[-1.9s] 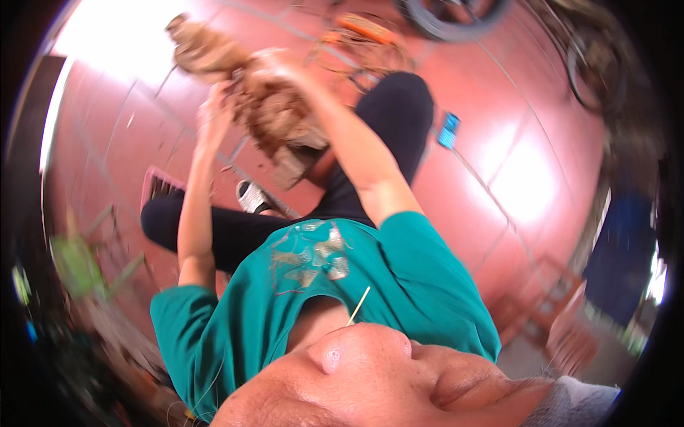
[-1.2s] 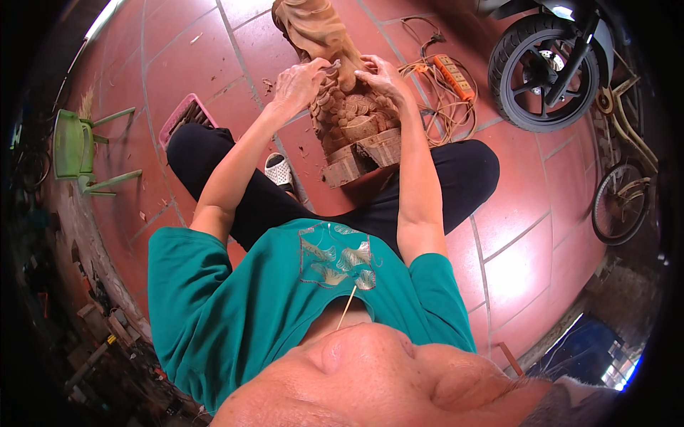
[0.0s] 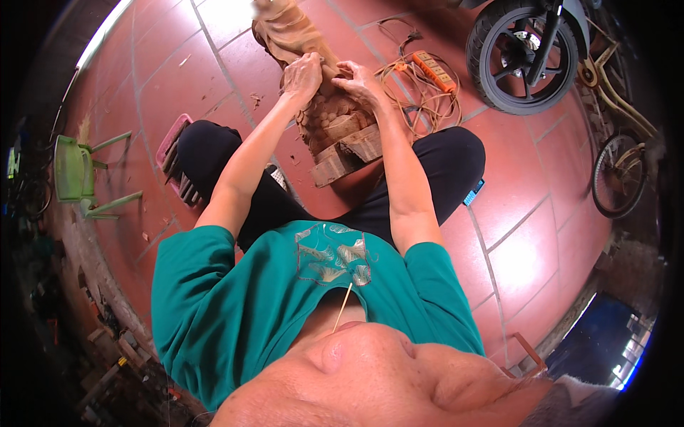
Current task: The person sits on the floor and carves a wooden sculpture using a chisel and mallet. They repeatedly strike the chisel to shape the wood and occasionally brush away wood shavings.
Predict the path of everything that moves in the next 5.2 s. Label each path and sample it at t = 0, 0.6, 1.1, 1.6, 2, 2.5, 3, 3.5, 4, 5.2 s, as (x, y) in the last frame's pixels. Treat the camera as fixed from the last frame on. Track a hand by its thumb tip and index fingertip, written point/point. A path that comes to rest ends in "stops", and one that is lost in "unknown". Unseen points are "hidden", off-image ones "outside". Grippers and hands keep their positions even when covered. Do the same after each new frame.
left hand: (317, 64)/(314, 65) (318, 74)/(315, 77) (312, 65)/(309, 69) (316, 64)/(312, 67) (316, 66)/(313, 68) (318, 76)/(316, 76) (317, 73)/(313, 74) (319, 80)/(316, 79) (322, 81)/(320, 80) (313, 79)/(312, 81)
right hand: (331, 81)/(338, 63) (334, 86)/(343, 68) (329, 84)/(342, 66) (335, 82)/(343, 66) (346, 74)/(344, 66) (343, 72)/(342, 66) (344, 71)/(343, 66) (339, 72)/(341, 69) (339, 73)/(341, 69) (332, 77)/(338, 70)

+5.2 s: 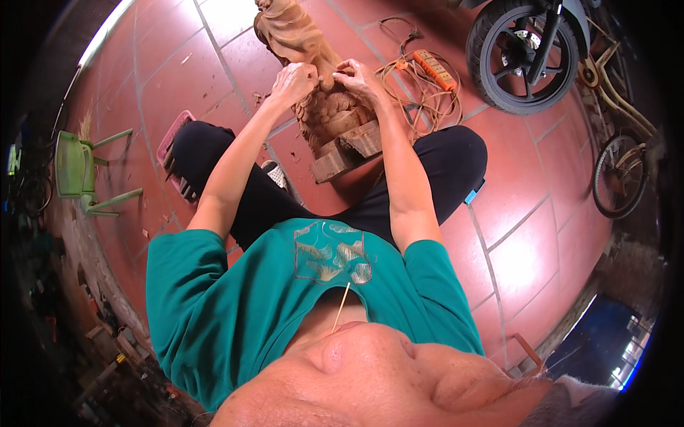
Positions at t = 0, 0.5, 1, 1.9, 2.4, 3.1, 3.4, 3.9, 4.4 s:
carving chisel: hidden (276, 91) (277, 93) (269, 36) (265, 63) (298, 47) (305, 48) (303, 47) (295, 45)
left hand: (313, 77)/(312, 78) (318, 69)/(315, 69) (316, 70)/(314, 71) (273, 42)/(272, 40) (302, 65)/(306, 60) (307, 66)/(312, 66) (311, 70)/(315, 67) (313, 67)/(316, 66) (306, 63)/(313, 63)
right hand: (332, 75)/(338, 68) (331, 79)/(338, 67) (331, 79)/(338, 66) (330, 57)/(336, 55) (335, 58)/(335, 57) (331, 64)/(333, 58) (330, 73)/(334, 59) (328, 85)/(333, 55) (327, 85)/(333, 55)

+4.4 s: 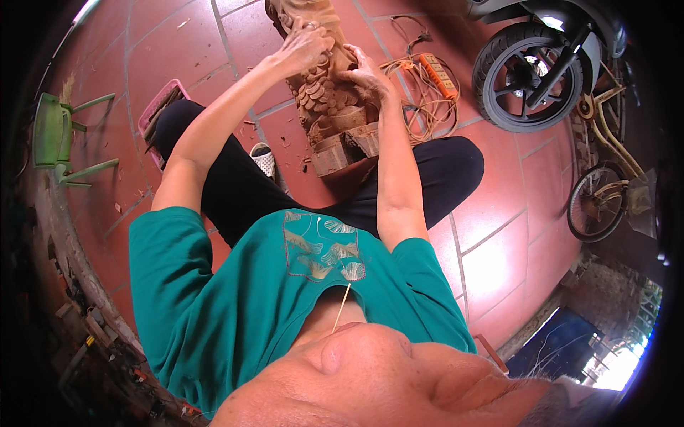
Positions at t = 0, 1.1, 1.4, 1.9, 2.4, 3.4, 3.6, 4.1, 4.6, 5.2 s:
carving chisel: (310, 27) (271, 25) (312, 35) hidden hidden (268, 52) (267, 58) (245, 75) (251, 88) (260, 85)
left hand: (318, 48)/(325, 49) (307, 44)/(316, 45) (321, 52)/(321, 51) (312, 43)/(320, 42) (309, 50)/(309, 52) (309, 49)/(309, 47) (304, 54)/(301, 53) (285, 55)/(284, 54) (291, 67)/(290, 62) (297, 65)/(300, 62)

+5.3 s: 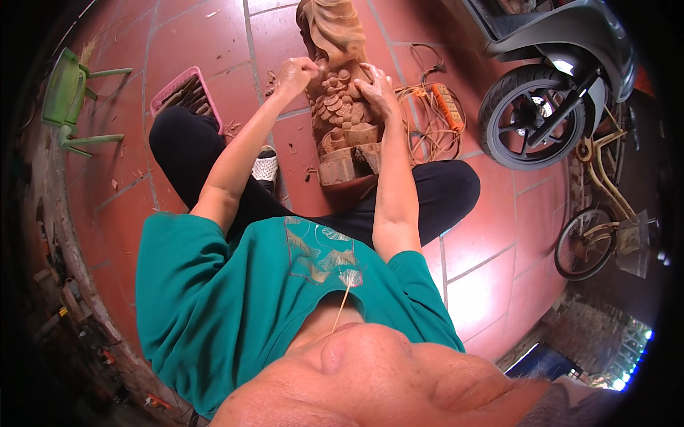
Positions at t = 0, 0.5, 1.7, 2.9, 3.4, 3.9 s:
carving chisel: (271, 86) (273, 91) (282, 87) (280, 95) (286, 87) (285, 87)
left hand: (315, 69)/(315, 66) (315, 76)/(317, 73) (320, 59)/(317, 58) (316, 66)/(311, 64) (324, 60)/(319, 58) (323, 57)/(317, 57)

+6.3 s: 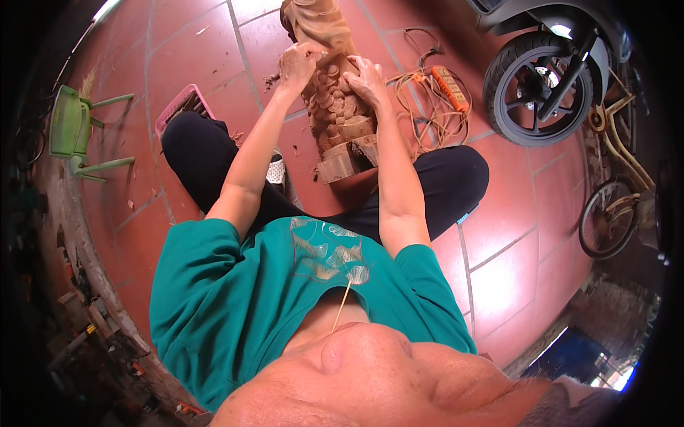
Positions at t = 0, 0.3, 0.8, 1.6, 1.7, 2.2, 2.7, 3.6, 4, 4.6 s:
carving chisel: (275, 78) (275, 62) (281, 66) (196, 58) (166, 72) (186, 168) (189, 152) (197, 119) stops
left hand: (320, 53)/(317, 50) (314, 40)/(311, 39) (322, 47)/(323, 47) (233, 51)/(234, 52) (209, 49)/(211, 49) (184, 175)/(182, 171) (112, 150)/(107, 143) (239, 174)/(239, 167) (208, 161)/(202, 156) (202, 157)/(203, 158)
right hand: (344, 75)/(350, 57) (350, 66)/(349, 59) (356, 64)/(351, 55) (348, 63)/(352, 52) (342, 68)/(349, 55) (346, 72)/(345, 69) (350, 74)/(344, 69) stops

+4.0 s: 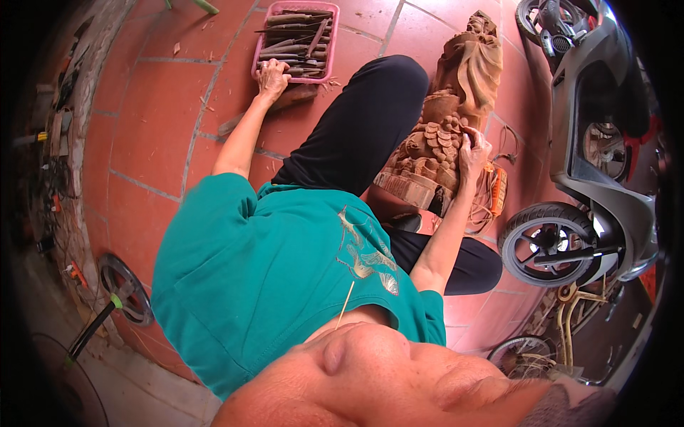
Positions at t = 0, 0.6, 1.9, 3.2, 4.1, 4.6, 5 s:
left hand: (287, 76)/(286, 68) (284, 68)/(282, 69) (284, 77)/(283, 69) (280, 65)/(282, 56) (285, 64)/(284, 62) (284, 62)/(282, 62) (283, 58)/(283, 56)
right hand: (467, 135)/(467, 127) (467, 134)/(467, 128) (469, 133)/(468, 127) (493, 147)/(493, 137) stops

